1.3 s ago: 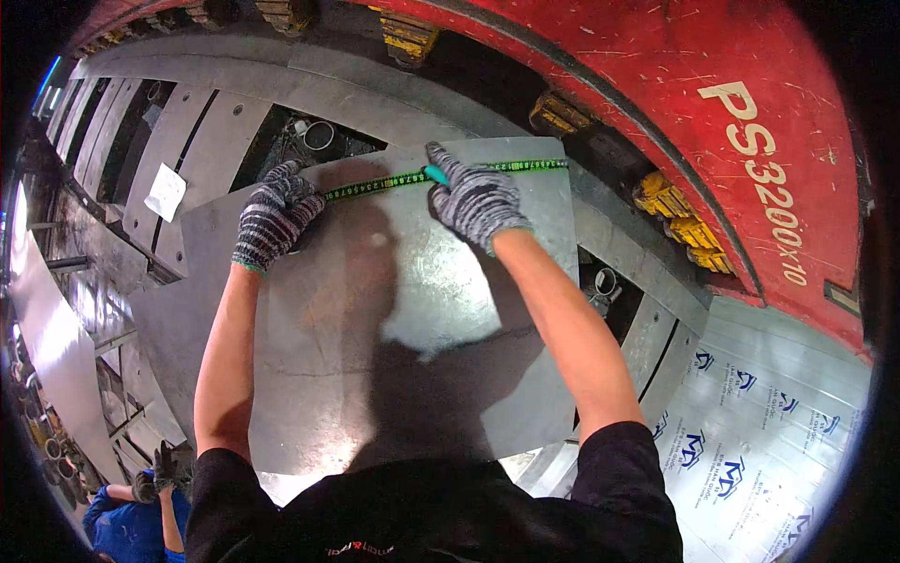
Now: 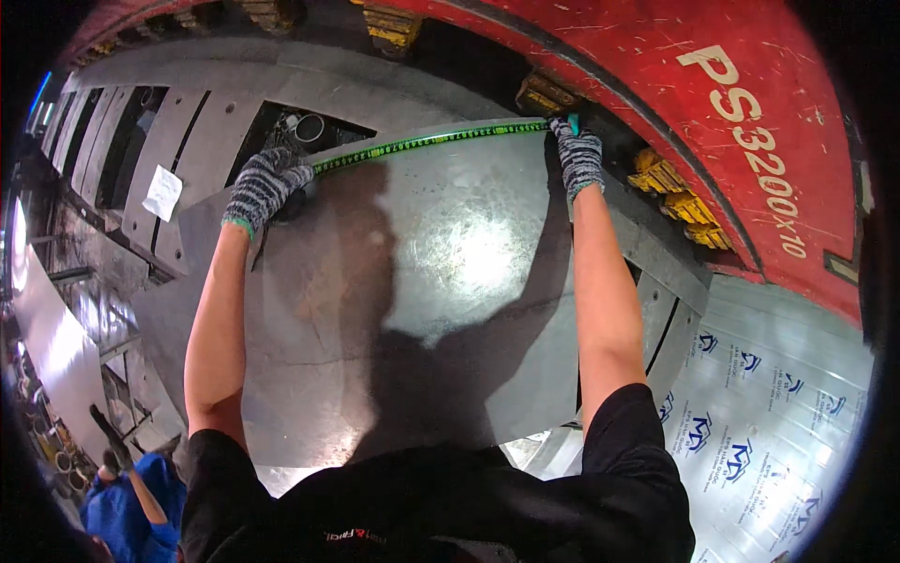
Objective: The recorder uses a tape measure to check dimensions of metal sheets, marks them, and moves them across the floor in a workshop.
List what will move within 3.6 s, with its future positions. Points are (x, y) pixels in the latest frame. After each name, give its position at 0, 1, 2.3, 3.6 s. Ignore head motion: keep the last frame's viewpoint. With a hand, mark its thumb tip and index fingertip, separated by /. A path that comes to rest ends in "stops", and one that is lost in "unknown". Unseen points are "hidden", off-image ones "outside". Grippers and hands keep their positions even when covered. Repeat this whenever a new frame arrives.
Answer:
teal marker pen: (572, 125) (563, 132) (458, 96) (469, 93)
right hand: (553, 119)/(563, 128) (559, 117)/(545, 113) (435, 106)/(450, 106) (458, 90)/(459, 96)

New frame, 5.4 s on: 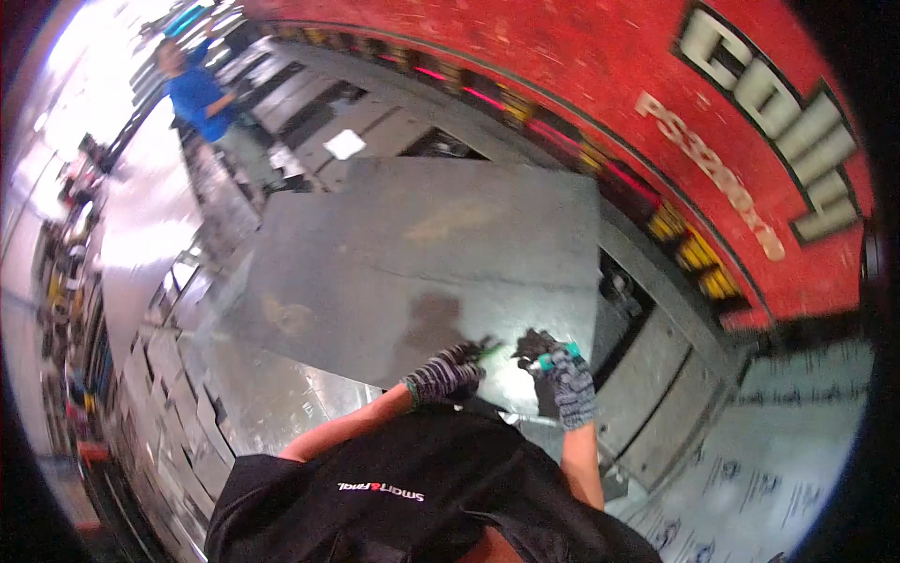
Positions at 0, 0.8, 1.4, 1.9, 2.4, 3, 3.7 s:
large notched steel sheet: (422, 274) (451, 294) (427, 291) (421, 286) (406, 310) (395, 278) (397, 282)
green tape measure: (481, 352) (627, 413) (646, 400) (639, 407) (639, 407) (639, 407) hidden
teal marker pen: (555, 356) (648, 409) (653, 415) hidden hidden hidden hidden
left hand: (480, 369)/(485, 356) (508, 387)/(515, 370) (281, 331)/(282, 327) (252, 280)/(249, 284) (238, 322)/(242, 334) (239, 378)/(250, 388) (282, 396)/(283, 403)
right hand: (547, 354)/(541, 346) (635, 405)/(642, 400) (623, 412)/(624, 404) (545, 419)/(535, 410) (553, 411)/(532, 414) (553, 299)/(546, 312) (457, 198)/(462, 203)

